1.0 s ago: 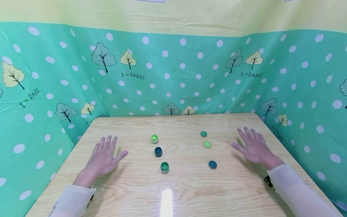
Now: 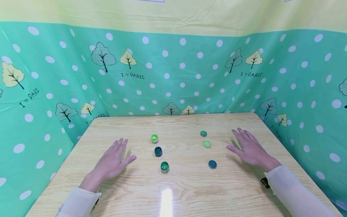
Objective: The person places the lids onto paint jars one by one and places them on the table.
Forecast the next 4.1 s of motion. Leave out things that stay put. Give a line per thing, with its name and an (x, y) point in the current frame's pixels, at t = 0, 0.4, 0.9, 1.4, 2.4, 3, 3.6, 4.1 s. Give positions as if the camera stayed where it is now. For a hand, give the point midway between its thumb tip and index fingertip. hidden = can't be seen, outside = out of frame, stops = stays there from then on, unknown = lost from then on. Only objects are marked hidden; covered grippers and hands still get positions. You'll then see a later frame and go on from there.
left hand: (127, 149) (133, 150) (140, 155) (148, 161) (159, 169) (162, 171) (164, 171) (165, 173)

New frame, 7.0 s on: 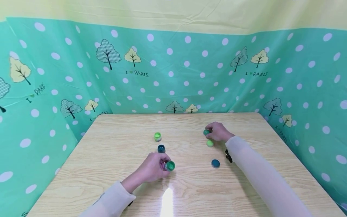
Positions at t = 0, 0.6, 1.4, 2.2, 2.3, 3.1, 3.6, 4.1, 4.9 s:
green jar lid: (207, 132) (206, 132) (203, 133) (200, 141) (199, 142) (192, 148) (188, 150) (185, 152) (183, 157)
left hand: (168, 172) (168, 172) (167, 171) (168, 171) (168, 171) (169, 168) (171, 168) stops
right hand: (205, 133) (204, 133) (201, 135) (197, 144) (197, 145) (190, 151) (186, 154) (183, 155) (181, 161)

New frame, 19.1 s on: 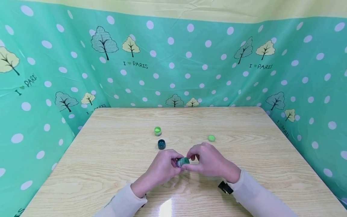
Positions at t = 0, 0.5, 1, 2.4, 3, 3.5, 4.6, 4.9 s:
dark green paint jar: (180, 162) (180, 162) (179, 161) (156, 152) (145, 148) (138, 145) (133, 146) (133, 145)
green jar lid: (185, 161) (184, 160) (181, 159) (158, 149) (145, 146) (138, 143) (133, 143) (133, 143)
left hand: (183, 167) (181, 166) (180, 165) (156, 155) (144, 150) (137, 148) (131, 145) (133, 141)
right hand: (182, 167) (182, 162) (188, 160) (199, 154) (204, 153) (207, 153) stops

